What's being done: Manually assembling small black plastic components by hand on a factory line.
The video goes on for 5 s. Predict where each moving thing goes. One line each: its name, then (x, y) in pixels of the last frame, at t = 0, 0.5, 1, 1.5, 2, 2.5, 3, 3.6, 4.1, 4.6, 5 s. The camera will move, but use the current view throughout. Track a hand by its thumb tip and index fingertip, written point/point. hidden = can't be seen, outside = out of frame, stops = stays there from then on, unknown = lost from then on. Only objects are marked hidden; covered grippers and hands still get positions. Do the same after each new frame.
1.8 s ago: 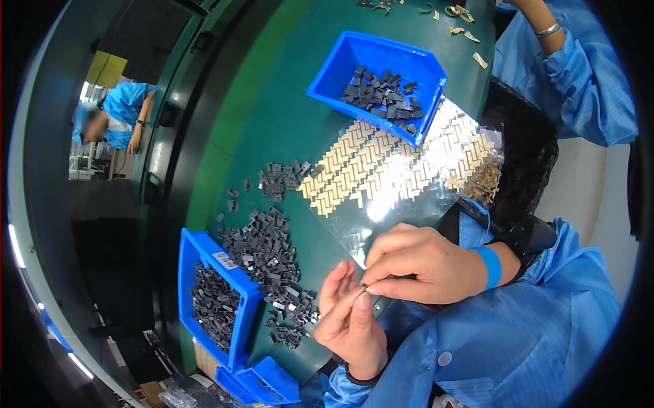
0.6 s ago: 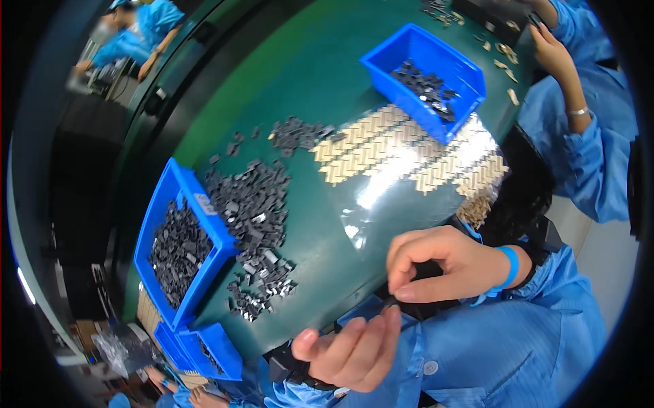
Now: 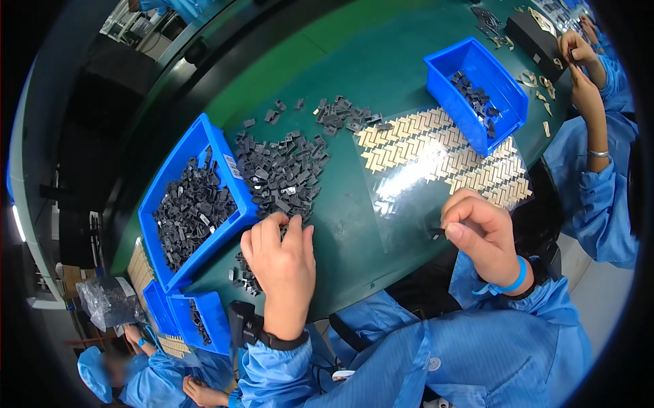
small black adhesive film piece: (437, 232) (437, 238) (441, 241) (403, 230) (399, 255) (394, 280) (397, 273) stops
small black plastic part: hidden hidden hidden hidden hidden (405, 298) (391, 280) (394, 275) stops
left hand: (309, 235)/(300, 221) (299, 225)/(293, 217) (306, 219)/(305, 199) (266, 202)/(265, 180) (352, 292)/(350, 273) (395, 318)/(399, 295) (388, 297)/(384, 272) (392, 290)/(388, 267) (390, 291)/(387, 266) stops
right hand: (430, 311)/(427, 310) (446, 323)/(441, 321) (456, 332)/(450, 330) (411, 237)/(406, 235) (386, 263)/(385, 260) (420, 309)/(414, 314) unknown

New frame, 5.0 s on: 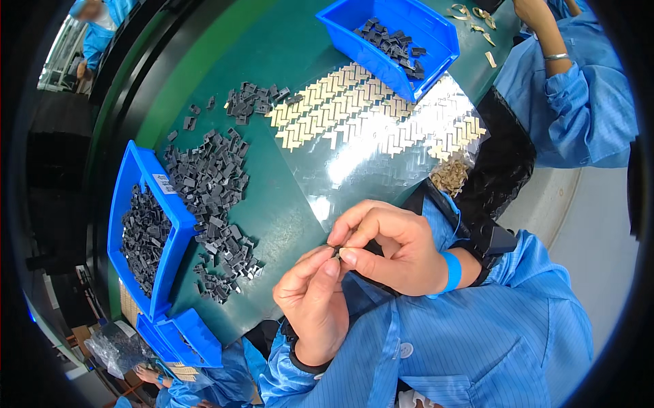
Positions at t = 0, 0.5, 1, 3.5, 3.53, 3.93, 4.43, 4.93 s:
small black adhesive film piece: (337, 249) (335, 253) (333, 262) hidden hidden hidden hidden hidden
left hand: (329, 272)/(325, 252) (329, 275)/(324, 262) (328, 279)/(318, 268) (126, 280)/(120, 268) (130, 275)/(119, 262) (317, 181)/(304, 123) (329, 169)/(318, 121) (326, 158)/(318, 118)

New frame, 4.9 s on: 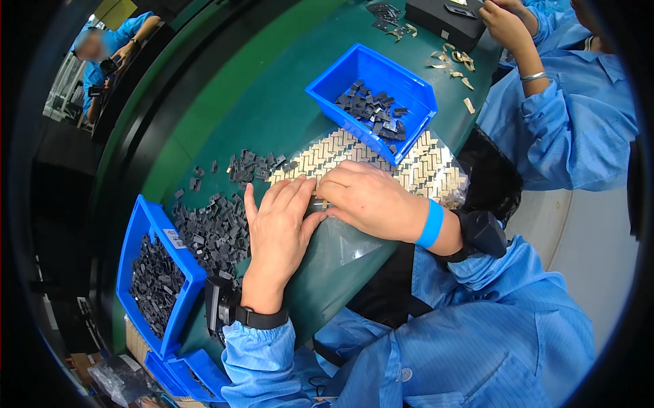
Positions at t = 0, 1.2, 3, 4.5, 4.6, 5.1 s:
adhesive film piece with tan backing: (320, 204) (335, 295) (337, 301) (335, 298) (336, 301) (346, 312)
left hand: (320, 218)/(312, 183) (330, 314)/(346, 299) (327, 314)/(343, 306) (326, 311)/(336, 300) (322, 312)/(334, 304) (330, 328)/(340, 324)
right hand: (334, 236)/(341, 231) (371, 286)/(374, 279) (457, 232)/(457, 228) (352, 298)/(354, 293) (362, 293)/(365, 288) (391, 295)/(394, 289)

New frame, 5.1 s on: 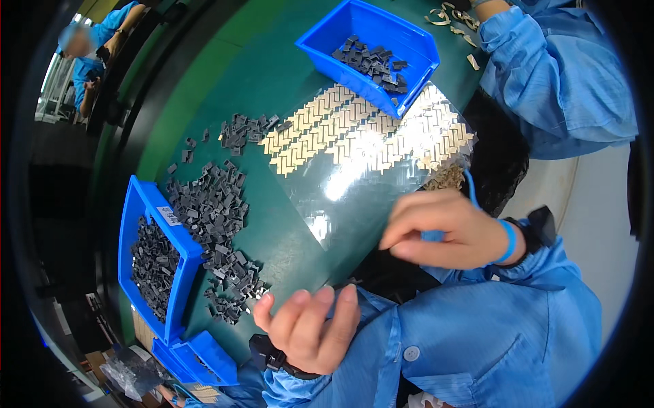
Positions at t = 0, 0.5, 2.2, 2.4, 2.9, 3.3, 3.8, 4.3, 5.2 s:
adhesive film piece with tan backing: (353, 283) (359, 274) hidden (346, 266) (331, 265) (327, 268) (328, 264) (330, 265) (331, 270)
left hand: (336, 302)/(346, 296) (341, 300)/(341, 291) (319, 287)/(320, 258) (314, 291)/(316, 260) (326, 291)/(320, 261) (324, 294)/(310, 266) (335, 289)/(316, 267) (331, 290)/(313, 265) (320, 290)/(318, 271)
right hand: (401, 262)/(404, 256) (368, 294)/(370, 286) (342, 310)/(346, 305) (342, 315)/(347, 310) (336, 322)/(341, 317) (333, 325)/(339, 320) (333, 323)/(338, 317) (334, 324)/(339, 318) (335, 329)/(340, 323)

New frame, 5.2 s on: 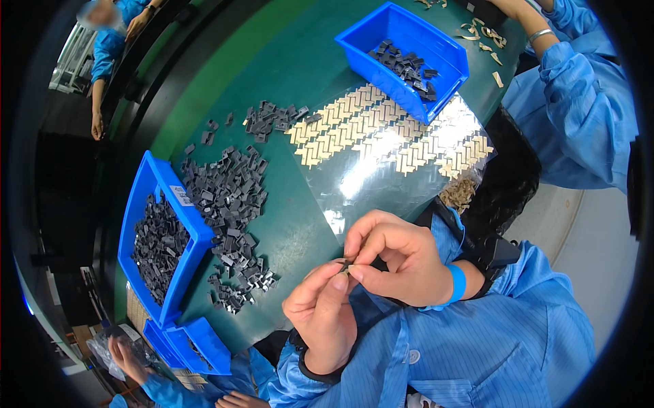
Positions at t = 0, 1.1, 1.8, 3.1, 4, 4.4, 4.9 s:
adhesive film piece with tan backing: (346, 265) (351, 286) (353, 276) hidden hidden hidden hidden
small black plastic part: (345, 269) (351, 287) (353, 276) hidden hidden hidden hidden
left hand: (334, 283)/(335, 264) (353, 296)/(336, 264) (340, 296)/(343, 274) (434, 200)/(428, 162) (436, 199)/(424, 165) (416, 213)/(407, 181) (425, 203)/(420, 176)
right hand: (344, 325)/(349, 320) (361, 298)/(373, 291) unknown

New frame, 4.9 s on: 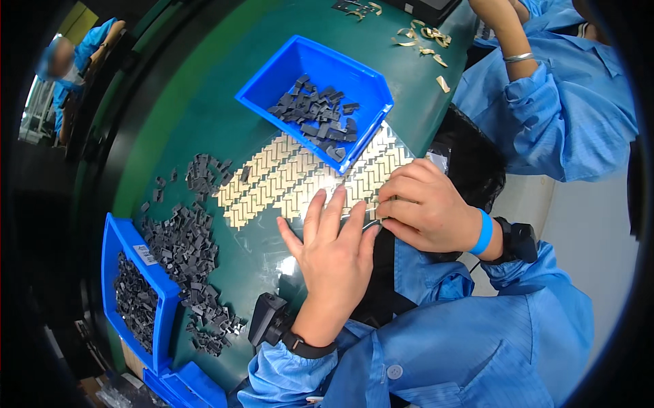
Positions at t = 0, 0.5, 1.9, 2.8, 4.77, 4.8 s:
adhesive film piece with tan backing: hidden hidden (339, 324) (318, 313) (312, 335) (313, 336)
clear sheet of tan adhesive pieces: (312, 196) (309, 199) (304, 207) stops
left hand: (371, 235)/(361, 210) (365, 236)/(356, 212) (323, 332)/(339, 323) (320, 325)/(328, 317) (311, 351)/(321, 350) (311, 352)/(321, 350)
right hand: (386, 215)/(391, 210) (380, 213)/(385, 207) (355, 229)/(356, 221) (446, 194)/(446, 186) (343, 320)/(341, 315) (337, 326)/(336, 320)

